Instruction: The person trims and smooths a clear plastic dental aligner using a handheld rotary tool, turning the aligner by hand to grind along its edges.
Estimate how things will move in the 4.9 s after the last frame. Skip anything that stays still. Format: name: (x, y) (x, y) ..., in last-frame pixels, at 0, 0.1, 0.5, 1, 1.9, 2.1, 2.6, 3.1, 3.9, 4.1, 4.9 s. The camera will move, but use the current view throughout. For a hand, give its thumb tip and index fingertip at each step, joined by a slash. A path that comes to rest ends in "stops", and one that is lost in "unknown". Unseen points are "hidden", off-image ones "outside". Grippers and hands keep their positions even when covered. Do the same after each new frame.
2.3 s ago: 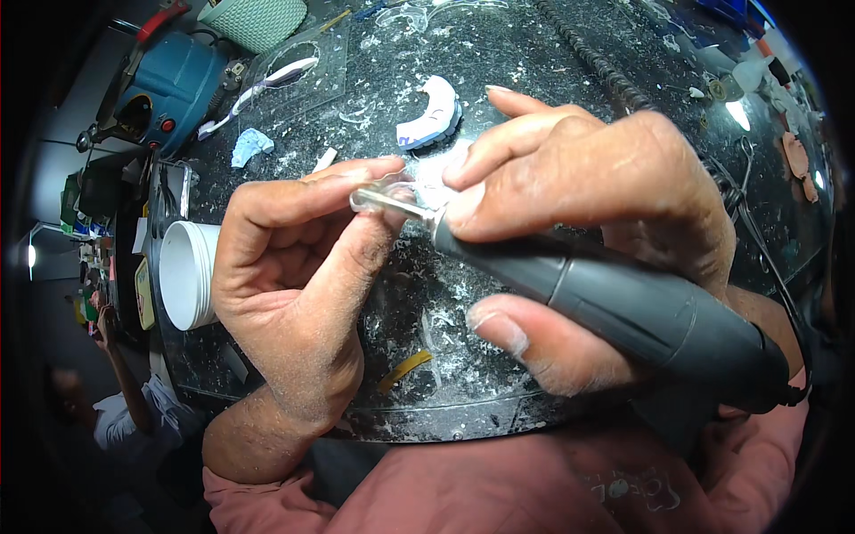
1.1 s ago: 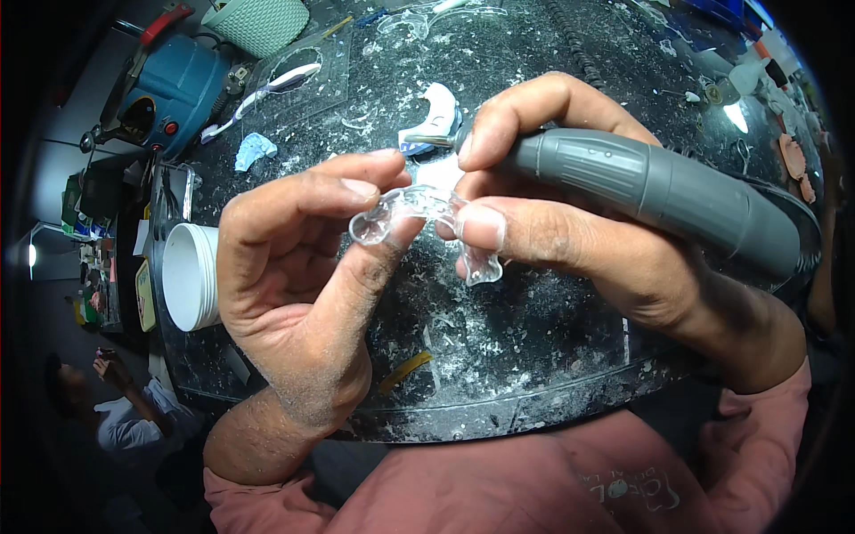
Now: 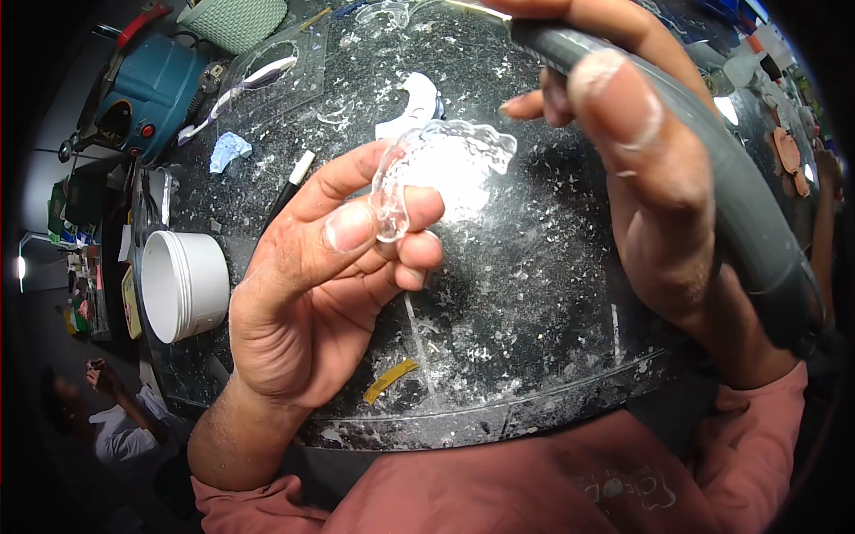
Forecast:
clear plastic dental aligner: (421, 140) (414, 143) (404, 156) (407, 155) (392, 167) (390, 175) (394, 182) (393, 184) (400, 199) (400, 201) (396, 206)
dark gray handheld rotary tool: (715, 154) (690, 172) (608, 287) (608, 301) (602, 301) (599, 306) (604, 312) (603, 310) (600, 319) (610, 336) (615, 352)
left hand: (331, 218)/(388, 144) (322, 212)/(383, 144) (335, 207)/(381, 155) (341, 216)/(384, 149) (374, 244)/(381, 137) (385, 244)/(386, 141) (392, 261)/(380, 141) (398, 264)/(376, 147) (355, 230)/(375, 175) (373, 229)/(394, 146) (380, 257)/(383, 142)
right hand: (545, 103)/(499, 26) (596, 167)/(506, 12) (486, 280)/(501, 151) (497, 241)/(497, 206) (503, 234)/(474, 188) (485, 277)/(470, 220) (505, 289)/(476, 230) (504, 286)/(467, 231) (503, 285)/(467, 233) (492, 316)/(456, 245) (495, 301)/(470, 243)

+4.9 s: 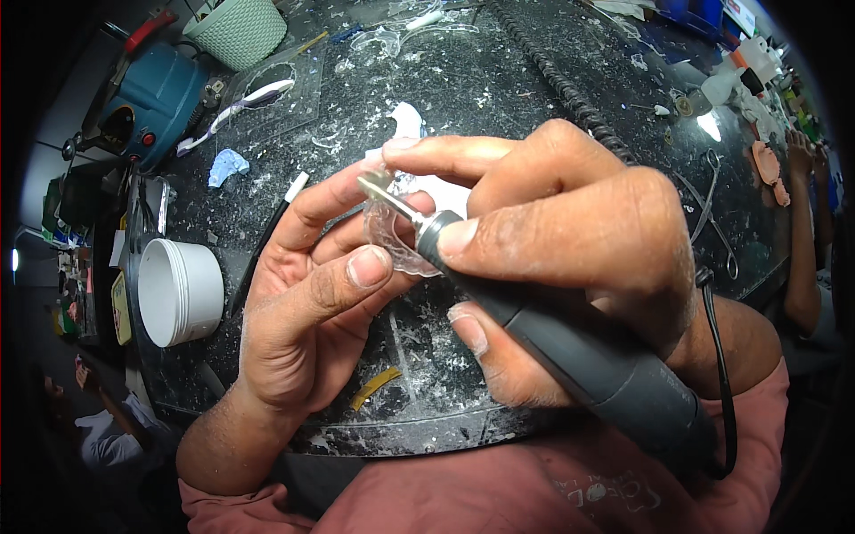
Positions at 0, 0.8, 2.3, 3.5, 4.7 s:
clear plastic dental aligner: (382, 224) (359, 221) (369, 226) (354, 226) (353, 252)
dark gray handheld rotary tool: (572, 347) (566, 368) (565, 383) (564, 323) (540, 386)
left hand: (368, 268)/(372, 166) (362, 273)/(369, 174) (350, 269)/(346, 203) (377, 277)/(351, 196) (359, 274)/(340, 246)
right hand: (466, 306)/(443, 255) (469, 313)/(443, 292) (475, 327)/(482, 277) (468, 336)/(457, 240) (457, 338)/(447, 274)

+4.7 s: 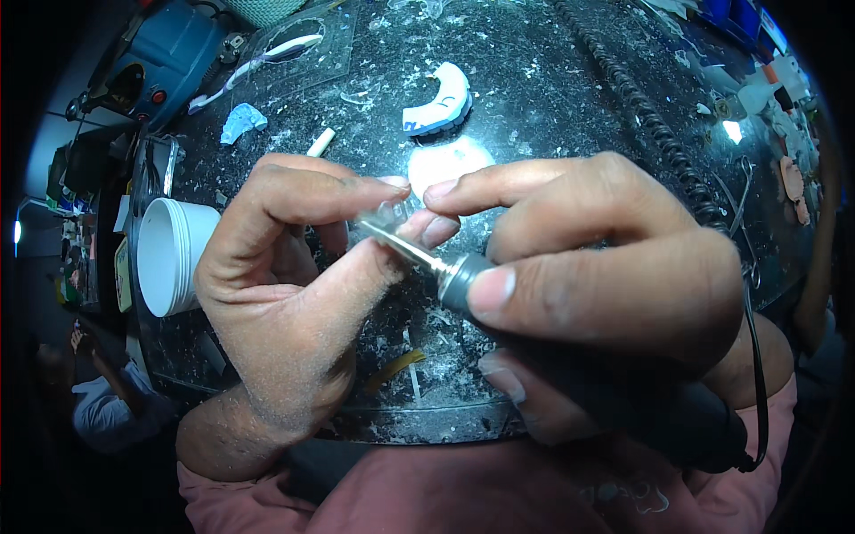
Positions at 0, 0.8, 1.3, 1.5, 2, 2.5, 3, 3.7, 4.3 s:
clear plastic dental aligner: (391, 216) (454, 200) (475, 193) (463, 201) (400, 185) (413, 141) (422, 127) (413, 128) (418, 118)
dark gray handheld rotary tool: (601, 384) (699, 189) (706, 186) (695, 190) (649, 329) (607, 398) (603, 393) (579, 398) (587, 399)
left hand: (395, 243)/(377, 208) (408, 260)/(408, 108) (320, 178)/(424, 152) (416, 249)/(423, 158) (421, 258)/(387, 202) (444, 282)/(365, 199) (435, 274)/(368, 192) (435, 274)/(371, 199) (454, 292)/(362, 182)
right hand: (506, 324)/(515, 249) (544, 168)/(534, 65) (556, 151)/(574, 35) (543, 155)/(543, 57) (560, 389)/(574, 125) (480, 420)/(483, 284) (470, 363)/(467, 274) (482, 330)/(451, 287) (464, 327)/(456, 283)

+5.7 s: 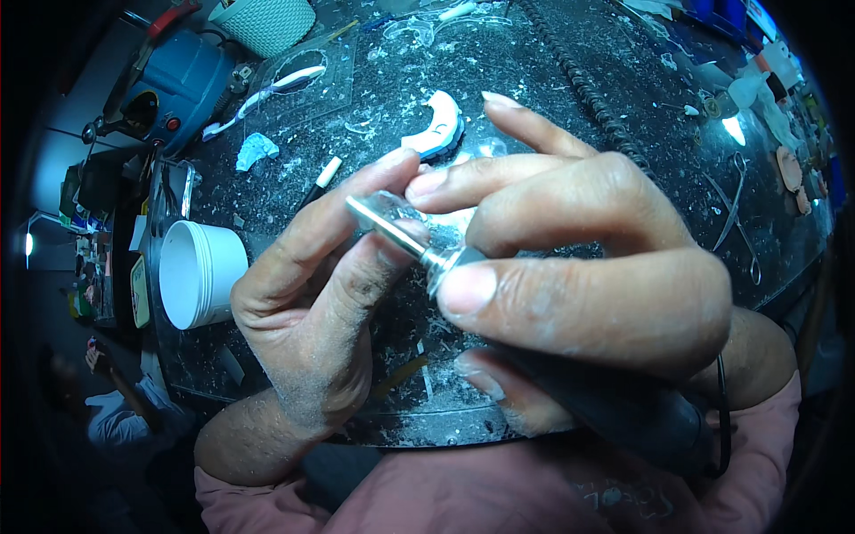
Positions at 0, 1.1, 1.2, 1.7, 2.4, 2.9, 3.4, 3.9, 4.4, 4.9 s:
clear plastic dental aligner: (398, 214) (401, 204) (399, 204) (404, 204) (412, 236) (422, 260) (438, 249) (435, 252) (414, 257) (397, 265)
dark gray handheld rotary tool: (588, 380) (603, 389) (593, 390) (606, 378) (661, 288) (613, 388) (612, 385) (608, 386) (631, 331) (625, 223)
left hand: (420, 264)/(364, 153) (408, 266)/(371, 152) (410, 269)/(374, 157) (390, 248)/(372, 165) (360, 221)/(383, 132) (394, 298)/(412, 208) (394, 259)/(412, 185) (377, 258)/(405, 189) (391, 247)/(420, 190) (391, 223)/(414, 163)
right hand: (469, 363)/(437, 299) (481, 378)/(444, 283) (484, 374)/(450, 281) (494, 364)/(491, 282) (577, 349)/(633, 160) (489, 359)/(461, 315) (496, 367)/(464, 308) (497, 391)/(478, 315) (526, 335)/(513, 212) (527, 308)/(556, 43)

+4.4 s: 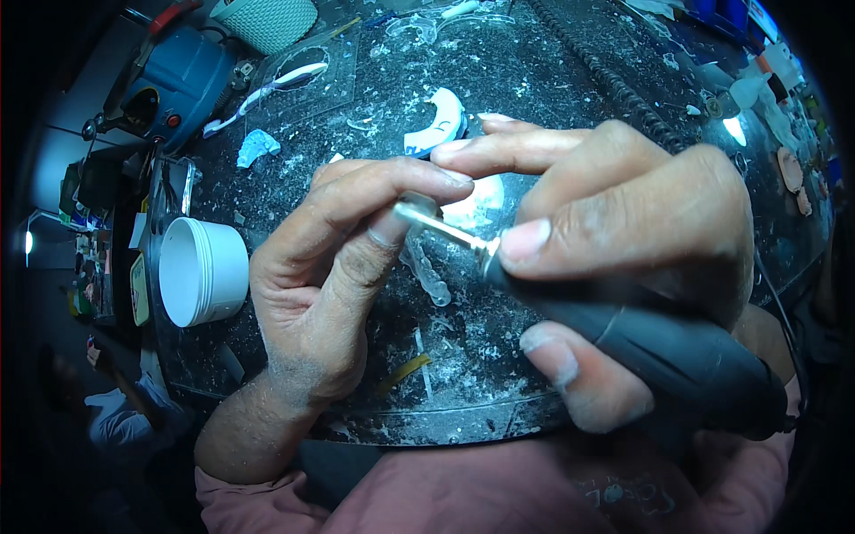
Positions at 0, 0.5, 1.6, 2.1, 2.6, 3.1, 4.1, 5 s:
clear plastic dental aligner: (419, 259) (402, 267) (448, 209) (435, 146) (416, 167) (420, 174) (426, 178) (431, 182)
dark gray handheld rotary tool: (635, 334) (631, 231) (624, 236) (612, 244) (599, 282) (594, 283) (598, 289) (604, 302)
left hand: (397, 249)/(426, 192) (397, 224)/(419, 164) (402, 228)/(420, 145) (378, 217)/(407, 133) (390, 212)/(409, 145) (382, 217)/(414, 149) (415, 242)/(423, 147) (413, 225)/(427, 143)
right hand: (531, 336)/(522, 218) (536, 312)/(567, 51) (525, 247)/(485, 129) (626, 319)/(527, 149) (490, 251)/(556, 164) (521, 254)/(542, 212) (512, 239)/(528, 181) (511, 274)/(506, 211)

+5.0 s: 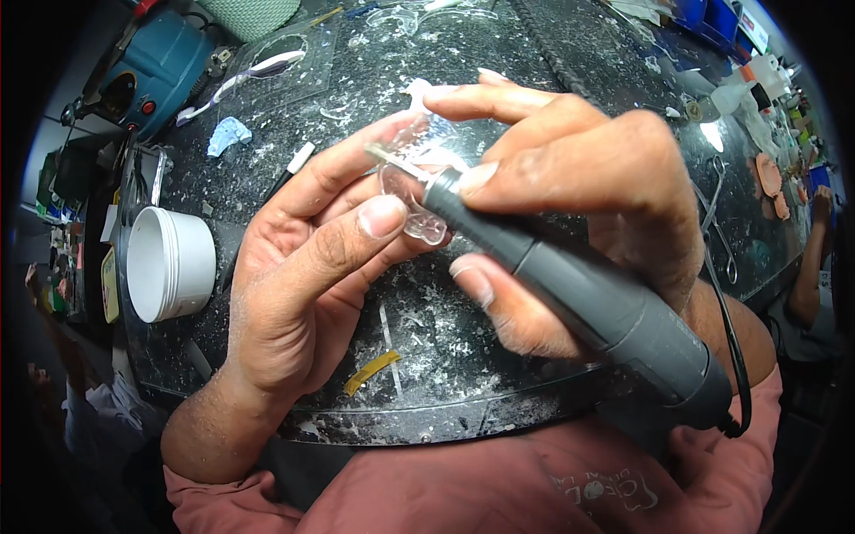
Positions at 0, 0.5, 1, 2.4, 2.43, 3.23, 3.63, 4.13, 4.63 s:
clear plastic dental aligner: (398, 167) (390, 167) (387, 177) (410, 172) (407, 169) (376, 158) (377, 151) (360, 149) (376, 148)
dark gray handheld rotary tool: (581, 288) (581, 263) (576, 285) (678, 212) (679, 215) (601, 286) (603, 280) (597, 301) (592, 314)
left hand: (377, 209)/(396, 129) (375, 207)/(385, 125) (361, 196)/(377, 133) (337, 176)/(366, 141) (335, 178)/(361, 143) (341, 207)/(338, 158) (347, 224)/(337, 167) (334, 223)/(325, 174) (340, 221)/(330, 161)
right hand: (480, 262)/(475, 189) (486, 246)/(516, 154) (487, 255)/(514, 168) (496, 88)/(514, 26) (491, 108)/(508, 23) (487, 251)/(487, 204) (486, 254)/(480, 199) (477, 264)/(472, 211) (459, 282)/(452, 243)

